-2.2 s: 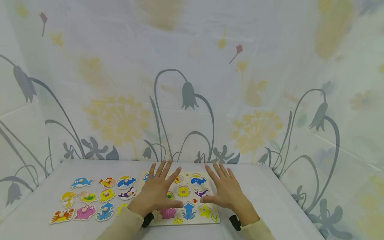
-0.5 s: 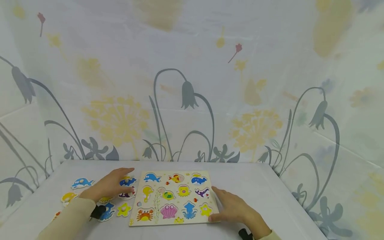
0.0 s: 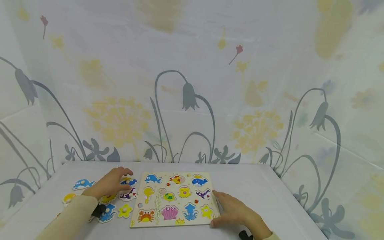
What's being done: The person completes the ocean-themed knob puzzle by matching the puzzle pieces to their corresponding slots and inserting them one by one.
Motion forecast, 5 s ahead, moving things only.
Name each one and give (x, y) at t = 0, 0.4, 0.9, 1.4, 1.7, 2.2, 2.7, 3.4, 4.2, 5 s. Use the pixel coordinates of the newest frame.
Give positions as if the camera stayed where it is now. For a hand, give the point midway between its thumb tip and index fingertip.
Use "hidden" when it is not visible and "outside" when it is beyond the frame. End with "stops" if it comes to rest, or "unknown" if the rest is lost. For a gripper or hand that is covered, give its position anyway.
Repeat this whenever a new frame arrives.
dark blue whale puzzle piece: (128, 182) (128, 182) (129, 183) (129, 183) (129, 183) (131, 181) (145, 179) (171, 182) (194, 181) (201, 181)
left hand: (135, 181) (133, 183) (133, 183) (132, 182) (131, 182) (134, 180) (147, 178) (173, 180) (195, 179) (202, 180)

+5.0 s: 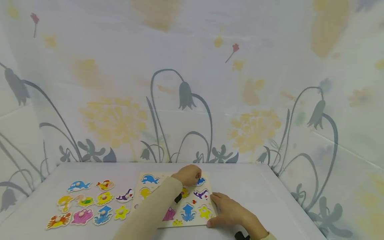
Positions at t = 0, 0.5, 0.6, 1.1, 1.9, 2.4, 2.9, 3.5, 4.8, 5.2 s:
left hand: (200, 179) (200, 180) (200, 180) (199, 180) (172, 183) (149, 185) (130, 187) (116, 184) (111, 185) (110, 184)

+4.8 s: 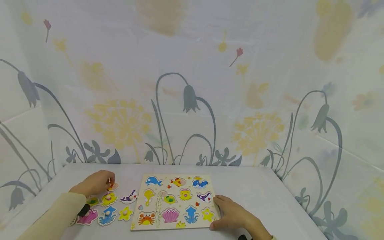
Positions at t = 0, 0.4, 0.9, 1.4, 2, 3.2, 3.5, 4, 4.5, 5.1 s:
red and yellow fish puzzle piece: (111, 186) (111, 186) (119, 184) (135, 183) (155, 182) (179, 182) stops
left hand: (115, 185) (115, 185) (122, 183) (138, 181) (157, 180) (181, 180) (182, 181) (182, 181) (181, 181) (173, 180)

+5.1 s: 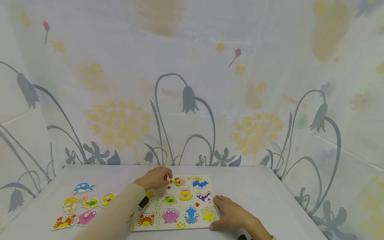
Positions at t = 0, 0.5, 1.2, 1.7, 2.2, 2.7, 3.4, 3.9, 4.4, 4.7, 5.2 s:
light blue dolphin puzzle piece: (83, 187) (83, 187) (83, 187) (83, 187) (83, 187) (85, 187) (85, 187) (87, 187) (91, 186) (99, 184) (111, 184)
left hand: (172, 180) (150, 181) (117, 182) (99, 184) (90, 186) (88, 186) (89, 186) (91, 185) (95, 184) (103, 182) (115, 181)

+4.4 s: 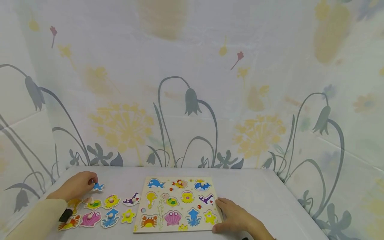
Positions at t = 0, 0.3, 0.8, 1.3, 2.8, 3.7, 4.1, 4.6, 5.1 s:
light blue dolphin puzzle piece: (95, 187) (103, 185) (114, 185) (129, 183) (156, 184) stops
left hand: (99, 185) (106, 183) (118, 182) (132, 181) (156, 182) stops

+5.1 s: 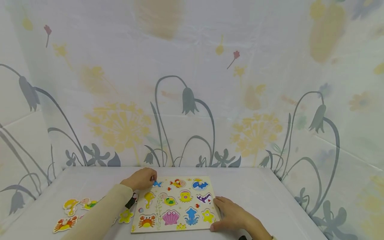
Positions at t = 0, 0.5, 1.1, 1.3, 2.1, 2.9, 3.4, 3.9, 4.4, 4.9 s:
purple whale puzzle piece: (131, 199) (131, 199) (131, 199) (131, 199) (131, 200) (133, 200) (150, 200) (169, 200) (182, 199) (188, 200)
left hand: (157, 181) (150, 184) (140, 196) (139, 198) (136, 201) (138, 198) (156, 196) (175, 197) (186, 198) (192, 199)

